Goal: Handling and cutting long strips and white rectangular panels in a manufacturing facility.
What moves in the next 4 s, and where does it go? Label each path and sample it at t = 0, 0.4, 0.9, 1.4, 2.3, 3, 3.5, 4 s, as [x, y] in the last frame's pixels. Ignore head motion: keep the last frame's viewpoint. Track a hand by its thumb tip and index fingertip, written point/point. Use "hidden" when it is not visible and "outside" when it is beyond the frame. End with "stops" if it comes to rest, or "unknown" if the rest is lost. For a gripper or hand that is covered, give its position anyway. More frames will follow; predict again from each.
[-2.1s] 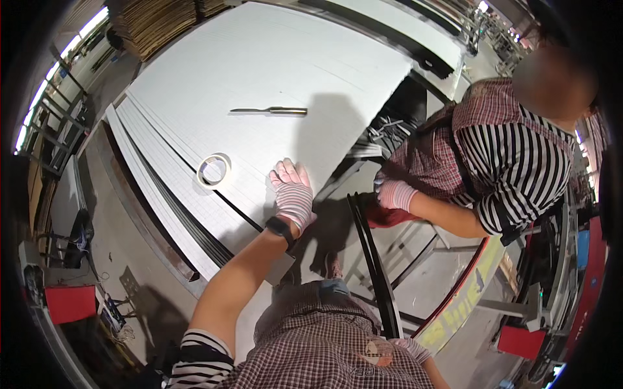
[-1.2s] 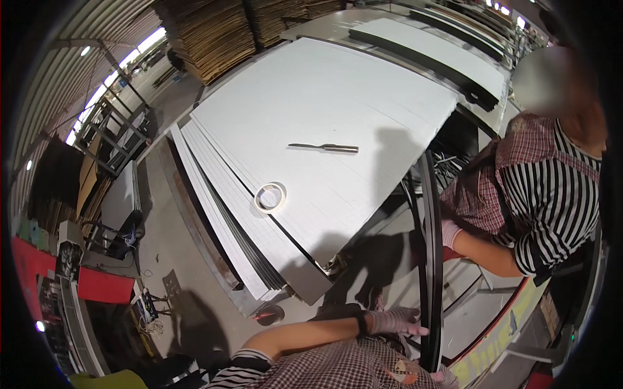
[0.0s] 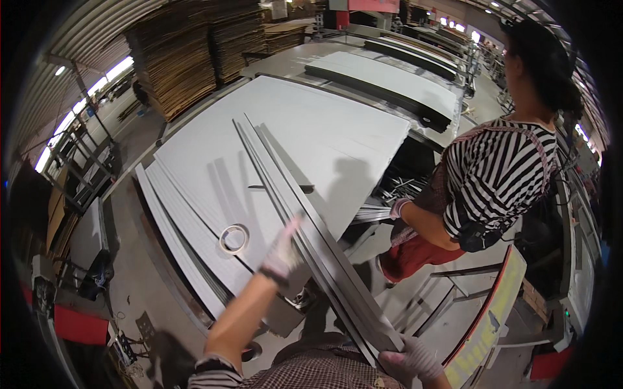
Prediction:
bundle of thin offcut strips: [313, 243] [307, 238] [274, 221] [259, 237] [302, 238] [314, 187] [320, 145] [320, 145]
stack of long white strips: [204, 229] [204, 229] [204, 229] [204, 229] [204, 229] [204, 229] [204, 229] [224, 244]
left hand: [297, 216]/[312, 219] [342, 299]/[351, 293] [299, 261]/[313, 260] [283, 265]/[296, 265] [297, 294]/[326, 276] [321, 221]/[305, 195] [301, 328]/[304, 327] [284, 309]/[291, 306]
right hand: [384, 359]/[383, 345] [385, 331]/[379, 331] [349, 305]/[343, 298] [341, 309]/[344, 291] [351, 332]/[355, 294] [388, 328]/[392, 318] [352, 238]/[358, 218] [302, 302]/[303, 298]

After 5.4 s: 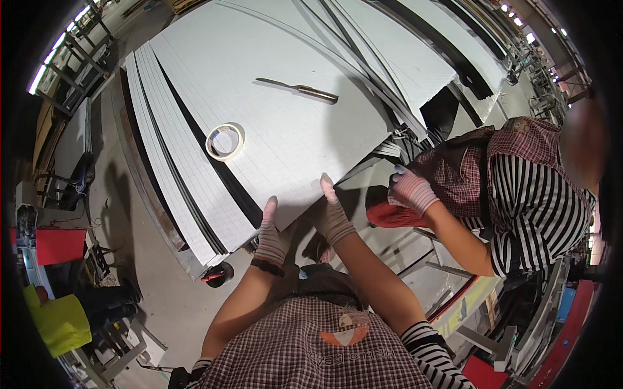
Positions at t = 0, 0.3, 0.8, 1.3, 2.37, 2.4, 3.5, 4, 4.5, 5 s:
stack of long white strips: [224, 136] [225, 138] [224, 141] [230, 172] [238, 192] [236, 192] [241, 184] stops
left hand: [270, 199]/[280, 196] [267, 204]/[282, 202] [271, 214]/[282, 207] [289, 257]/[293, 246] [244, 247]/[278, 235] [244, 247]/[278, 235] [249, 242]/[289, 239] [251, 244]/[287, 240] [245, 246]/[286, 243] [246, 242]/[288, 241]
right hand: [327, 179]/[304, 180] [323, 185]/[302, 182] [315, 191]/[303, 191] [306, 186]/[300, 188] [282, 289]/[310, 235] [282, 289]/[310, 235] [269, 303]/[279, 252] [285, 294]/[289, 266] [313, 250]/[306, 244] [339, 231]/[326, 242]

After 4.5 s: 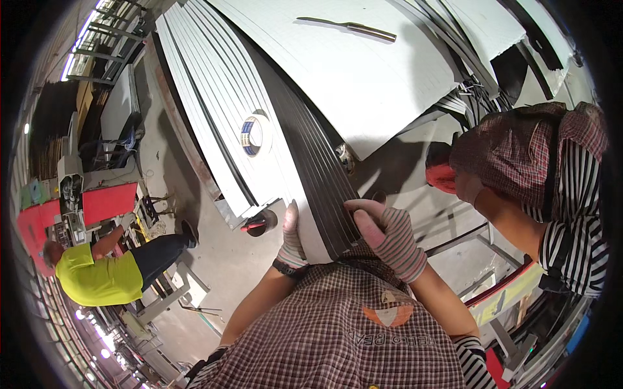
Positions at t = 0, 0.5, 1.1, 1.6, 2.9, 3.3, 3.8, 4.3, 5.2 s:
stack of long white strips: [282, 136] [277, 141] [257, 119] [247, 107] [274, 118] [256, 134] [271, 129] [268, 132] [288, 197]
left hand: [285, 202]/[333, 200] [285, 198]/[335, 197] [334, 188]/[341, 182] [332, 197]/[312, 181] [314, 228]/[323, 215] [308, 197]/[335, 181] [352, 192]/[348, 186] [306, 204]/[349, 186] [297, 172]/[325, 168]
right hand: [358, 214]/[351, 205] [392, 194]/[376, 205] [385, 214]/[364, 195] [397, 221]/[368, 195] [391, 162]/[358, 160] [372, 180]/[357, 172] [362, 180]/[358, 174] [367, 197]/[370, 179] [443, 336]/[441, 337]

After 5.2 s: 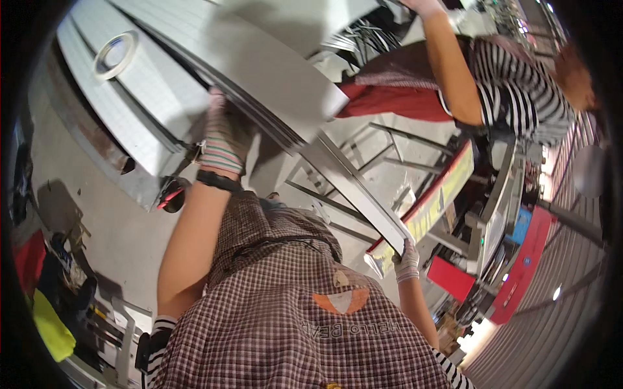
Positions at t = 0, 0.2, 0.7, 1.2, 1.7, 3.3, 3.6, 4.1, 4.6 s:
stack of long white strips: [234, 73] [253, 64] [268, 73] [263, 76] [263, 76] [175, 30] [181, 14] [153, 20] [197, 42]
bundle of thin offcut strips: [350, 190] [339, 182] [372, 216] [410, 249] [421, 277] hidden hidden outside outside
long metal knife: outside outside outside outside outside outside outside [137, 57] [137, 57]
left hand: [213, 86]/[240, 82] [208, 75]/[233, 73] [236, 98]/[235, 97] [358, 264]/[355, 258] [407, 248]/[407, 257] [273, 101]/[281, 97] [266, 88]/[268, 89] [252, 95]/[254, 96] [288, 51]/[269, 60]
right hand: [406, 236]/[404, 237] [410, 239]/[406, 238] [420, 272]/[425, 266] [453, 306]/[447, 302] [404, 326]/[399, 321] outside outside [236, 53]/[222, 43] [384, 42]/[378, 37]

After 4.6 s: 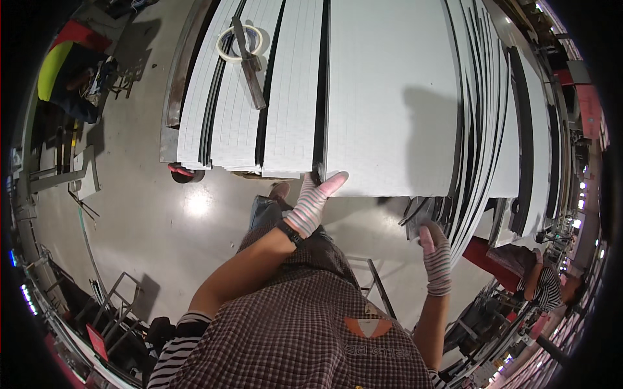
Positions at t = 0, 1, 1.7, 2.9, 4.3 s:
stack of long white strips: [346, 97] [335, 149] [346, 167] [358, 90] [400, 114]
left hand: [342, 178]/[331, 165] [339, 251]/[313, 210] [323, 275]/[334, 233] [324, 209]/[321, 192] [307, 230]/[303, 229]
right hand: [420, 229]/[423, 219] [370, 209]/[353, 198] [410, 224]/[380, 211] [336, 210]/[340, 196] [429, 269]/[415, 252]

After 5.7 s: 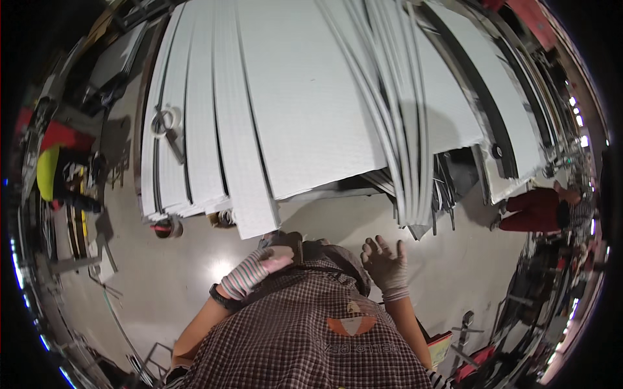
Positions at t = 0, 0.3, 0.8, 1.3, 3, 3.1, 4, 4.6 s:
bundle of thin offcut strips: [394, 112] [402, 92] [369, 76] [369, 76] [427, 97] [431, 92] [474, 138] [526, 251]
bundle of thin offcut strips: [407, 117] [413, 95] [366, 75] [366, 75] [436, 97] [440, 92] [488, 137] [528, 249]
stack of long white strips: [237, 126] [230, 142] [238, 122] [254, 107] [254, 107] [254, 107] hidden hidden
left hand: [286, 259]/[288, 251] [249, 234]/[268, 225] [246, 183]/[253, 176] [302, 193]/[294, 188] [431, 202]/[424, 201] [431, 202]/[423, 200] [485, 164]/[473, 162] [521, 264]/[521, 269]
right hand: [408, 239]/[385, 234] [446, 198]/[430, 189] [330, 172]/[305, 177] [330, 169]/[318, 168] [452, 163]/[439, 153] [465, 158]/[449, 147] [494, 221]/[488, 202] [454, 317]/[447, 317]

